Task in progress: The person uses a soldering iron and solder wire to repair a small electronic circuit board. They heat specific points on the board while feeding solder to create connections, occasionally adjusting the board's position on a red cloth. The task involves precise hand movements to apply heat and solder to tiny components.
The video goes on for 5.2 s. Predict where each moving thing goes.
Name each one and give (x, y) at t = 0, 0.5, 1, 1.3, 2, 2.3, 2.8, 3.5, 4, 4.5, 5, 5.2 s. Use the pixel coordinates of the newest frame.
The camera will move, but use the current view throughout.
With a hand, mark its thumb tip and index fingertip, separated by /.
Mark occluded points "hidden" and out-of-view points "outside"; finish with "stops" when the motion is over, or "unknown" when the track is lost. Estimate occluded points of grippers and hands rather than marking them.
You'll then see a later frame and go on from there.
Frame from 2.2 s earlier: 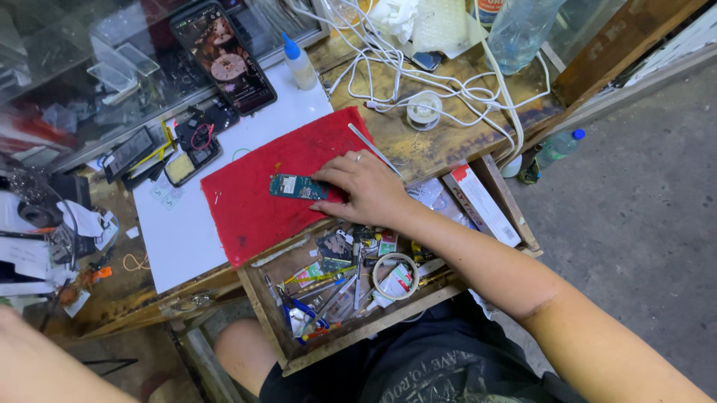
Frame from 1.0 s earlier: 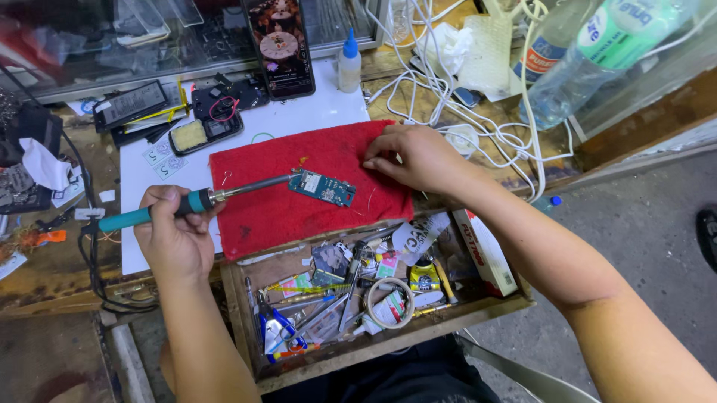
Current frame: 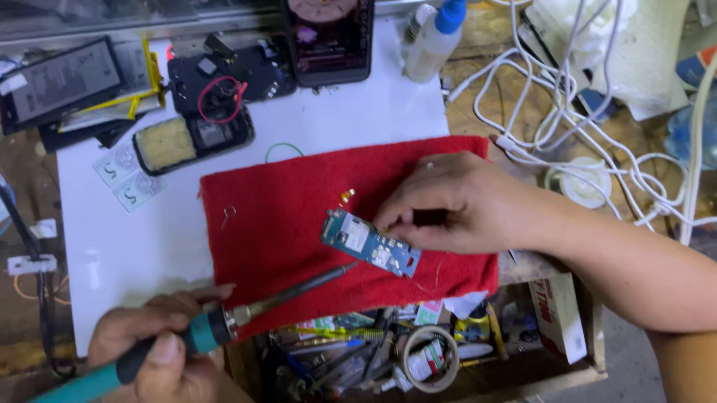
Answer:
teal-handled soldering iron: (208, 330) (228, 359) (239, 339) (230, 346) (238, 346) (237, 344) (241, 343) (234, 349) (237, 346) (241, 339) stops
small blue-green circuit board: (371, 244) (371, 244) (371, 244) (371, 244) (371, 244) (371, 244) (371, 244) (360, 251) stops
tiny round gold component: (381, 231) hidden hidden hidden hidden hidden hidden (361, 256) stops
left hand: (168, 337)/(172, 330) (186, 357)/(191, 345) (200, 351)/(202, 339) (198, 351)/(198, 340) (207, 352)/(207, 341) (205, 347)/(203, 339) (211, 345)/(200, 332) (204, 354)/(198, 347) (203, 355)/(199, 340) (212, 340)/(203, 337) (213, 344)/(204, 334) (214, 342)/(204, 330)
right hand: (401, 243)/(385, 233) (405, 259)/(379, 253) (406, 261)/(388, 253) (401, 263)/(382, 254) (396, 274)/(374, 262) (393, 271)/(373, 262) (394, 272)/(375, 263) (388, 275)/(370, 250) (386, 270)/(367, 253) stops

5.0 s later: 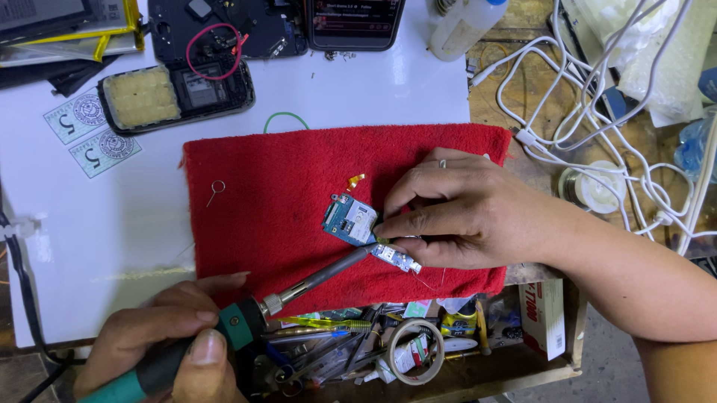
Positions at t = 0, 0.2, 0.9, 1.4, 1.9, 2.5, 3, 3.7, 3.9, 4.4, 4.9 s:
teal-handled soldering iron: (240, 322) (241, 322) (233, 328) (239, 326) (237, 326) (242, 322) (236, 328) (230, 336) (231, 336) (230, 347) (229, 346)
tiny round gold component: (381, 240) (380, 240) (380, 240) (379, 241) (383, 235) (382, 235) (381, 234) (399, 210) (407, 206) (410, 207) hidden
left hand: (204, 328)/(193, 316) (205, 326)/(193, 312) (196, 331)/(184, 317) (204, 331)/(191, 319) (200, 325)/(186, 315) (205, 338)/(194, 316) (191, 341)/(204, 330) (196, 343)/(191, 326) (196, 345)/(195, 328) (183, 360)/(191, 337) (187, 356)/(187, 336)
right hand: (405, 257)/(383, 237) (405, 256)/(384, 236) (407, 258)/(383, 238) (405, 259)/(381, 240) (409, 252)/(386, 233) (405, 250)/(385, 232) (405, 249)/(384, 232) (412, 219)/(408, 205) (418, 215)/(419, 203) (431, 242)/(407, 205) (428, 273)/(399, 220)

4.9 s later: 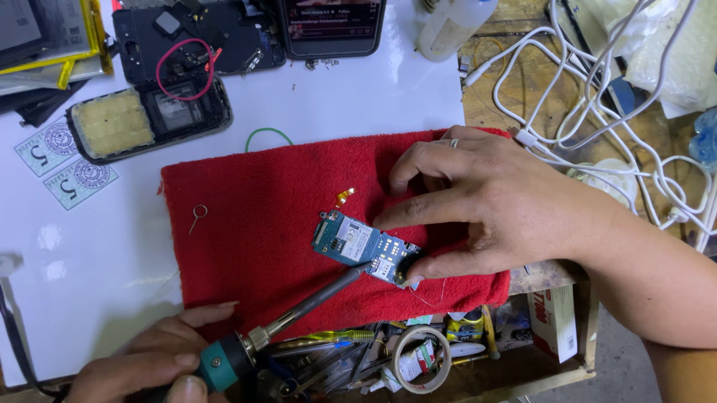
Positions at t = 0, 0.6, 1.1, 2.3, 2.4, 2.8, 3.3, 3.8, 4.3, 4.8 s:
left hand: (183, 373)/(179, 355) (194, 372)/(186, 356) (198, 368)/(189, 356) (187, 378)/(188, 359) (185, 378)/(186, 358) (183, 375)/(183, 359) (184, 376)/(185, 361) (187, 372)/(182, 359) (185, 374)/(183, 358) (190, 367)/(185, 356)

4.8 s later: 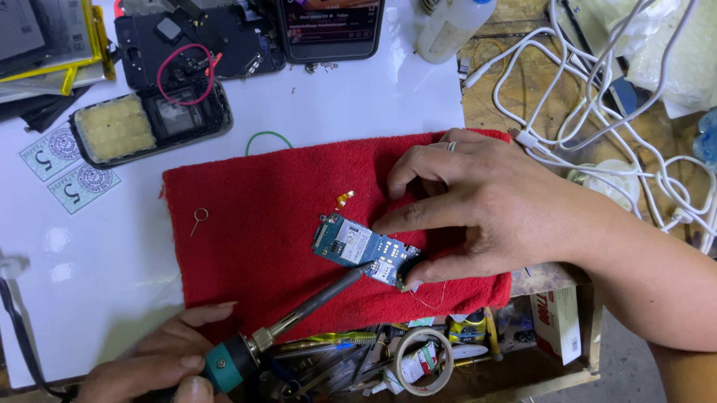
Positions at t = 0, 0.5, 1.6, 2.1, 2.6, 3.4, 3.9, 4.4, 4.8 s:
teal-handled soldering iron: (229, 363) (225, 365) (221, 368) (226, 367) (227, 367) (209, 372) (198, 371) stops
left hand: (194, 368)/(189, 357) (187, 371)/(183, 355) (185, 375)/(182, 356) (188, 372)/(185, 356) (189, 371)/(190, 353) (166, 377)/(166, 362) (157, 374)/(148, 362) (148, 369)/(160, 366) (147, 374)/(161, 365)
right hand: (419, 291)/(386, 237) (418, 291)/(386, 237) (417, 291)/(385, 237) (418, 292)/(386, 238) (418, 295)/(385, 238) (421, 305)/(377, 235) (420, 304)/(392, 230) (405, 305)/(385, 218) (400, 307)/(395, 221)

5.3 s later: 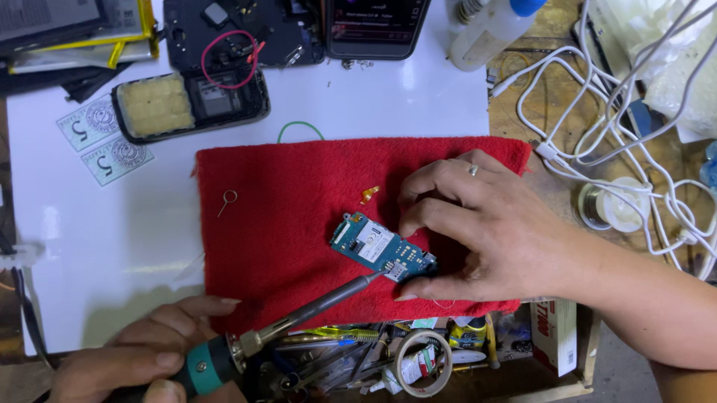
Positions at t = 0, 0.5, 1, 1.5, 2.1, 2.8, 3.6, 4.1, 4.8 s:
teal-handled soldering iron: (211, 364) (216, 364) (211, 361) (193, 353) (200, 348) (191, 349) (199, 357) (189, 354) (172, 356)
small blue-green circuit board: (383, 247) (380, 254) (387, 252) (399, 254) (399, 254) (391, 256) (377, 254) stops
left hand: (168, 371)/(167, 358) (179, 368)/(174, 352) (168, 362)/(166, 346) (147, 351)/(150, 345) (154, 344)/(145, 332) (142, 352)/(141, 334) (154, 354)/(144, 344) (142, 354)/(135, 338) (124, 348)/(119, 339)
right hand: (412, 300)/(409, 235) (409, 301)/(407, 241) (414, 302)/(416, 241) (429, 269)/(437, 233) (463, 270)/(409, 242) (444, 282)/(398, 258) (442, 243)/(431, 216) (435, 233)/(426, 217) (445, 229)/(430, 211)

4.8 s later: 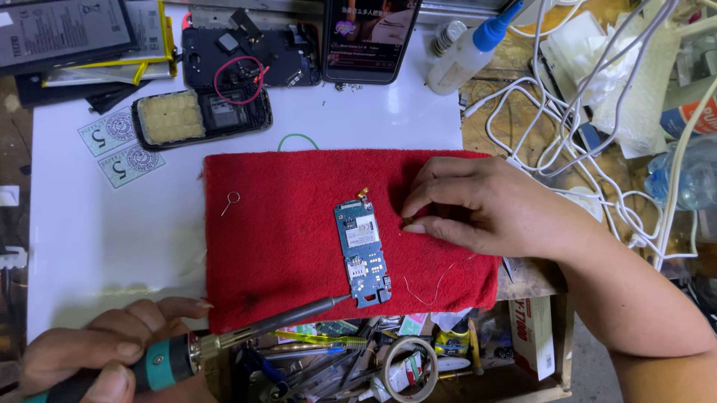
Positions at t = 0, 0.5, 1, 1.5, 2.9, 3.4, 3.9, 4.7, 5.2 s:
teal-handled soldering iron: (168, 362) (163, 340) (224, 262) (186, 325) (219, 339) (231, 336) (232, 337) (237, 331) (244, 327)
tiny round gold component: (404, 222) (411, 227) (416, 225) (412, 231) (375, 274) stops
left hand: (122, 352)/(117, 343) (107, 345)/(121, 326) (180, 317)/(188, 283) (139, 342)/(158, 325) (174, 337)/(181, 327) (187, 334)/(194, 330) (187, 334)/(196, 331) (196, 323)/(202, 323) (207, 319)/(207, 318)
right hand: (425, 232)/(411, 217) (427, 237)/(421, 219) (431, 235)/(425, 216) (430, 241)/(425, 229) (396, 280)/(384, 269) (394, 281)/(382, 268) (396, 283)/(382, 268) (396, 276)/(384, 262) (395, 275)/(385, 262)

